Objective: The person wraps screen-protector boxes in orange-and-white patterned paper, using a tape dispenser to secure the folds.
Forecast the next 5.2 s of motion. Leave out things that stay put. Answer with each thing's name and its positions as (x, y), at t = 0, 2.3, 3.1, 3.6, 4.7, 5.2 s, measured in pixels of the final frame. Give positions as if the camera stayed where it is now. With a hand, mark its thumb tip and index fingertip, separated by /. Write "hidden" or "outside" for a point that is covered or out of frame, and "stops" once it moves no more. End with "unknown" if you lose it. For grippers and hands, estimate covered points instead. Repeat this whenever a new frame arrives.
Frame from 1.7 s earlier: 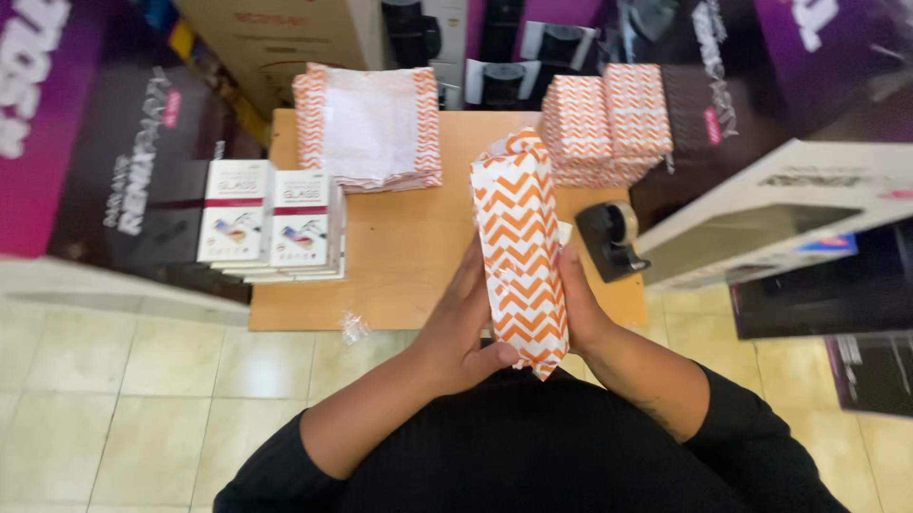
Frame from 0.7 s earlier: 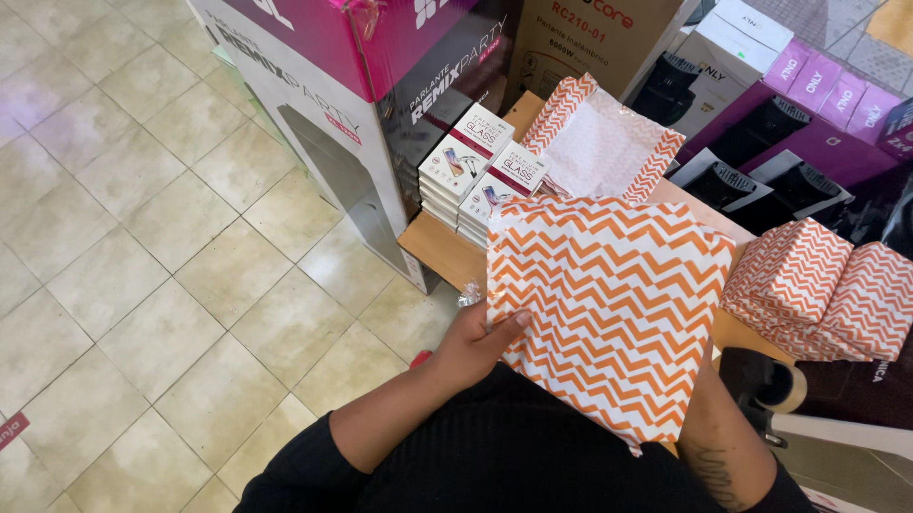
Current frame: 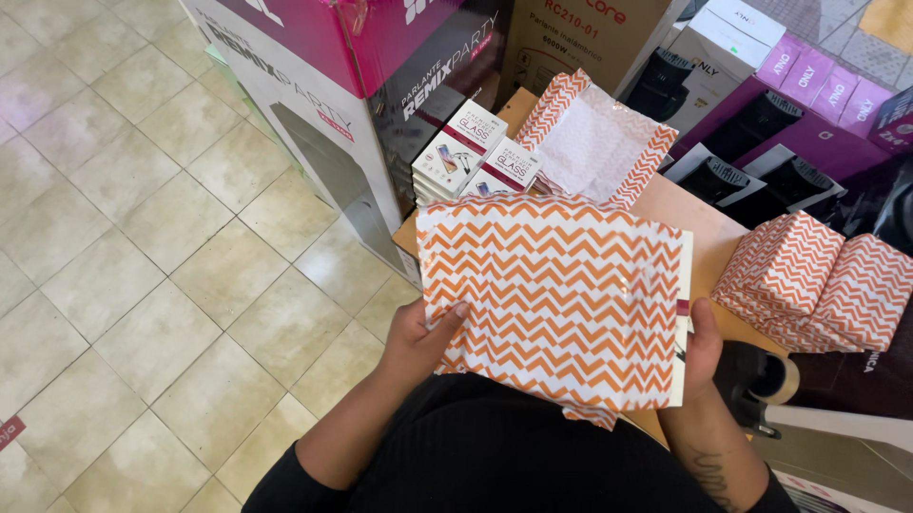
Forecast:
orange-and-white zigzag paper sheet: (549, 304) (217, 290) (414, 263) (599, 345) (691, 442) (692, 456)
white tempered-glass screen-protector box: (682, 316) (501, 174) (510, 175) stops
left hand: (464, 307)/(467, 313) (169, 351)/(151, 328) (331, 302)/(324, 284) (595, 347)/(611, 303) (662, 410)/(658, 386) (669, 415)/(666, 395)
right hand: (703, 303)/(627, 278) (501, 191)/(532, 191) (570, 264)/(579, 251) (640, 328)/(638, 321) (733, 442)/(726, 433) (780, 465)/(774, 460)

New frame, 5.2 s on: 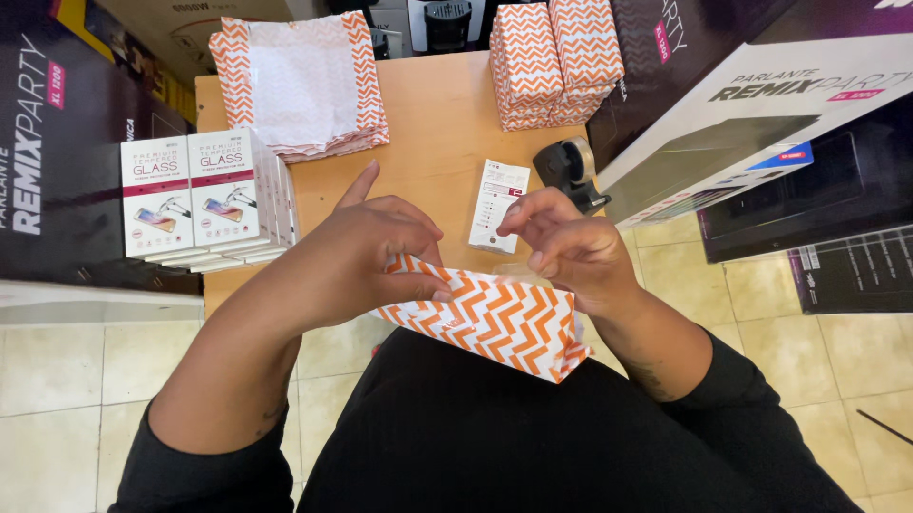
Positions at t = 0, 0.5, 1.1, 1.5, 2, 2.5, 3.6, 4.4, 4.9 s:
orange-and-white zigzag paper sheet: (488, 316) (521, 310) (411, 263) (304, 232) (350, 285) (355, 287) (375, 233) (364, 234) (395, 203)
left hand: (448, 302)/(437, 287) (515, 311)/(498, 298) (367, 245)/(375, 240) (251, 271)/(241, 247) (301, 286)/(301, 267) (306, 294)/(312, 268) (360, 268)/(373, 239) (357, 269)/(371, 236) (422, 295)/(417, 307)
right hand: (542, 269)/(536, 268) (523, 273)/(517, 265) (604, 230)/(607, 204) (582, 269)/(607, 257) (598, 241)/(618, 241) (597, 182)/(600, 189) (397, 287)/(395, 290) (398, 282)/(404, 291) (417, 307)/(369, 264)

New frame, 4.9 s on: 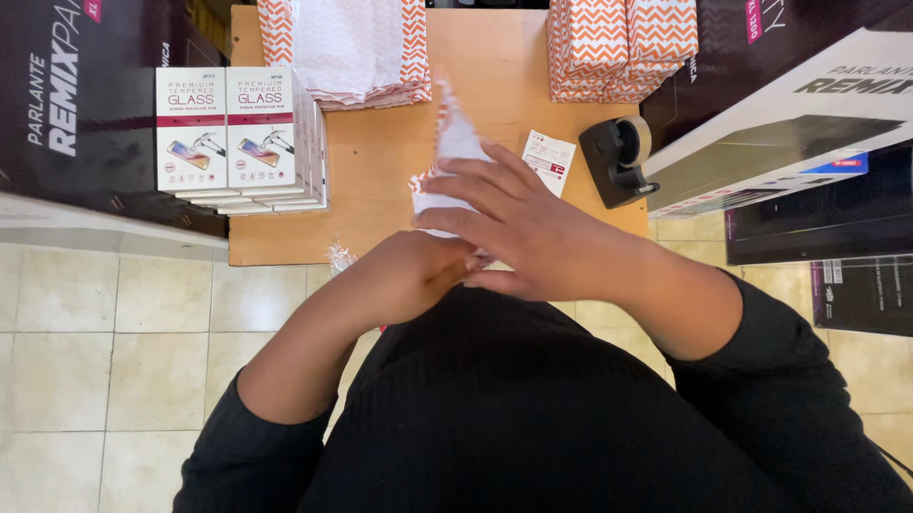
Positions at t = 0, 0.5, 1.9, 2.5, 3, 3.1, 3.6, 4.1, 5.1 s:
orange-and-white zigzag paper sheet: (454, 164) (479, 276) (466, 281) (501, 286) (490, 285) (488, 282) (475, 282) (489, 280) (506, 295)
left hand: (467, 263)/(458, 275) (449, 272)/(427, 241) (418, 251)/(422, 234) (486, 274)/(483, 263) (478, 276)/(478, 264) (470, 277)/(473, 265) (442, 270)/(449, 264) (454, 277)/(464, 266) (487, 302)/(492, 278)
right hand: (466, 276)/(425, 226) (517, 264)/(501, 216) (516, 252)/(505, 244) (512, 264)/(505, 242) (507, 269)/(504, 254) (512, 266)/(508, 252) (512, 266)/(494, 263) (514, 265)/(495, 251) (512, 289)/(502, 226)

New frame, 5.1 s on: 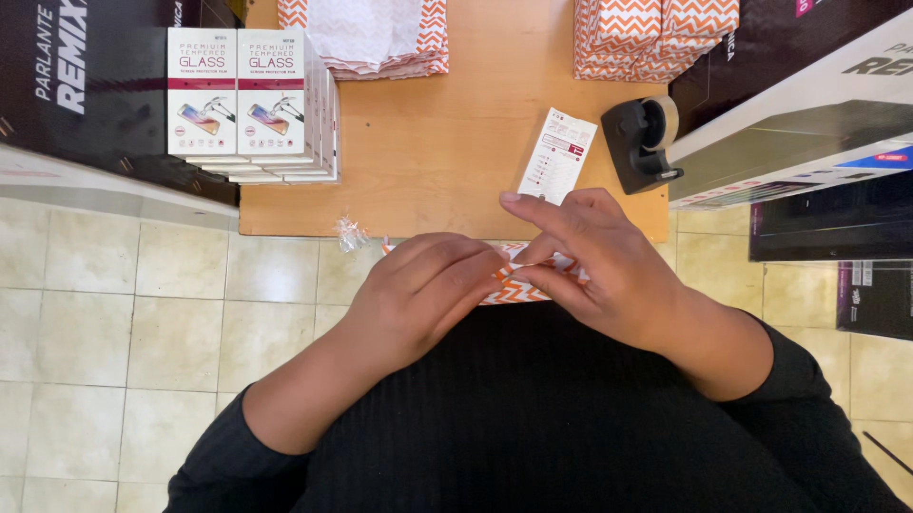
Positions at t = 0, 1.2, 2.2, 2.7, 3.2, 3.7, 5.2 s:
orange-and-white zigzag paper sheet: (511, 278) (488, 246) (437, 145) (508, 197) (430, 155) (442, 148) (431, 72)
left hand: (490, 285)/(497, 260) (447, 228)/(438, 230) (324, 199)/(293, 195) (465, 229)/(457, 106) (363, 143)/(381, 138) (368, 165)/(394, 161) (378, 148)/(430, 134)
right hand: (519, 272)/(511, 206) (577, 239)/(583, 124) (613, 138)/(608, 126) (580, 152)/(564, 167) (690, 88)/(692, 86) (661, 150)/(666, 154) (440, 203)/(441, 210)

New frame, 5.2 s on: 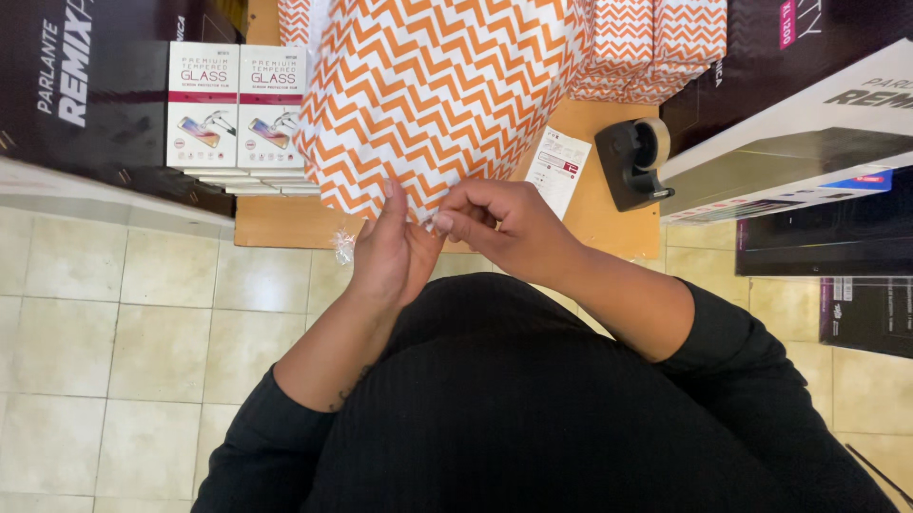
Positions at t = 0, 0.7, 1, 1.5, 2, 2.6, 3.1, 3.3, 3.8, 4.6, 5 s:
orange-and-white zigzag paper sheet: (435, 93) (455, 111) (454, 117) (462, 111) (489, 253) (485, 241) (438, 265) (418, 274) (380, 287) (388, 299) (395, 301)
left hand: (381, 165)/(433, 152) (391, 179)/(455, 154) (412, 195)/(460, 171) (416, 200)/(427, 160) (454, 223)/(439, 230) (450, 223)/(446, 222) (427, 245)/(424, 241) (404, 247)/(403, 243) (372, 274)/(367, 266) (371, 285)/(366, 278) (379, 289)/(372, 281)
right hand: (441, 219)/(442, 226) (438, 225)/(448, 237) (439, 227)/(453, 238) (441, 222)/(464, 229) (461, 215)/(441, 186) (503, 217)/(485, 182) (449, 241)/(448, 236) (434, 253)/(426, 245) (404, 260)/(400, 273) (399, 277)/(380, 288) (398, 278)/(383, 290)

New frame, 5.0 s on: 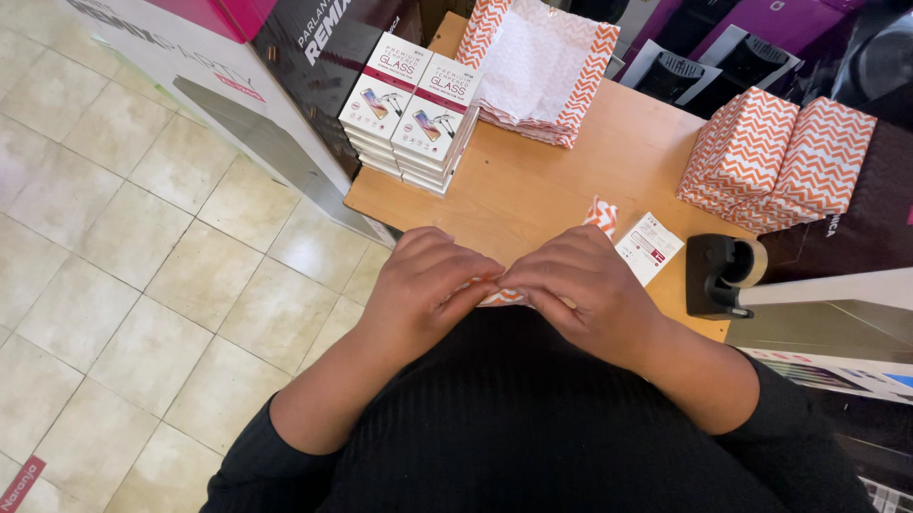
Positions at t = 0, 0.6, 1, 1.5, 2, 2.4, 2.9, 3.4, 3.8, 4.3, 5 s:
orange-and-white zigzag paper sheet: (506, 296) (496, 292) (499, 294) (501, 287) (505, 289) (506, 291) (534, 267) (536, 243) (511, 182) (559, 156) (639, 185)
left hand: (497, 281)/(496, 271) (493, 283)/(488, 274) (495, 282)/(481, 284) (486, 277)/(483, 272) (500, 287)/(499, 275) (504, 284)/(498, 278) (465, 261)/(442, 258) (403, 206)/(398, 197) (422, 207)/(415, 190) (470, 229)/(460, 213) (536, 231)/(545, 226)
right hand: (517, 279)/(502, 283) (516, 275)/(501, 288) (513, 279)/(507, 279) (514, 279)/(508, 267) (516, 281)/(513, 271) (518, 281)/(508, 270) (631, 255)/(643, 244) (687, 185)/(701, 180) (638, 214)/(631, 211) (673, 205)/(667, 227) (770, 239)/(752, 262)

